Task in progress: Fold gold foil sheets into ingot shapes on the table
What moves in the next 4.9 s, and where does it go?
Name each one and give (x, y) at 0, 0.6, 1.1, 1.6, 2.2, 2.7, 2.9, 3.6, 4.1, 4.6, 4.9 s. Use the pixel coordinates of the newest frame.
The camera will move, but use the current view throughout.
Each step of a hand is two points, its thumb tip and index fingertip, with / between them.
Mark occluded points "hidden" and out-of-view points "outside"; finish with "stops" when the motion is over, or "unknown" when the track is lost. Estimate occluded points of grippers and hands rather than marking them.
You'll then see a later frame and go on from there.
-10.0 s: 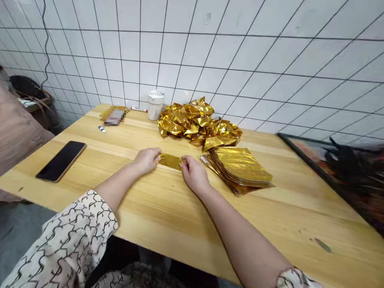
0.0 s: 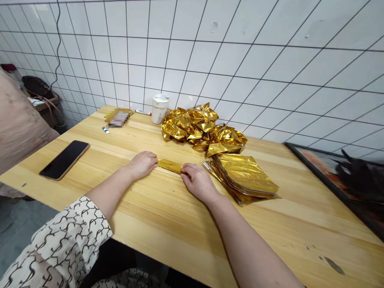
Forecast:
left hand: (156, 164)/(155, 167) (156, 164)/(158, 165) (156, 164)/(159, 165) (157, 158)/(159, 162) (167, 171)/(171, 159) (173, 182)/(174, 165) (173, 182)/(173, 166) (172, 182)/(176, 170) (171, 180)/(173, 172) (168, 176)/(164, 172) (164, 170)/(160, 170)
right hand: (182, 173)/(178, 175) (182, 171)/(177, 176) (182, 170)/(178, 174) (182, 168)/(179, 171) (184, 167)/(179, 167) (171, 172)/(166, 163) (170, 174)/(166, 165) (170, 174)/(166, 164) (171, 173)/(168, 163) (175, 171)/(172, 170) (182, 171)/(180, 174)

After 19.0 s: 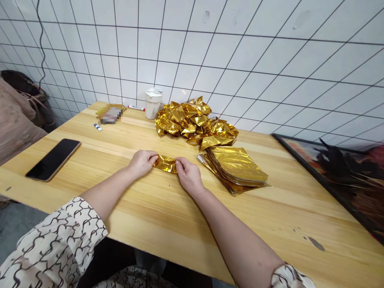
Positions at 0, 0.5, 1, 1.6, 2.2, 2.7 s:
folded gold foil sheet: (166, 164) (165, 164) (166, 164) (196, 136) hidden hidden
left hand: (156, 157)/(158, 163) (156, 156)/(159, 161) (157, 155)/(159, 157) (158, 148)/(158, 156) (159, 150)/(156, 159) (156, 149)/(153, 159)
right hand: (175, 161)/(170, 162) (175, 161)/(169, 163) (176, 162)/(173, 163) (196, 142)/(199, 144) (218, 162)/(222, 162) (216, 171)/(215, 168)

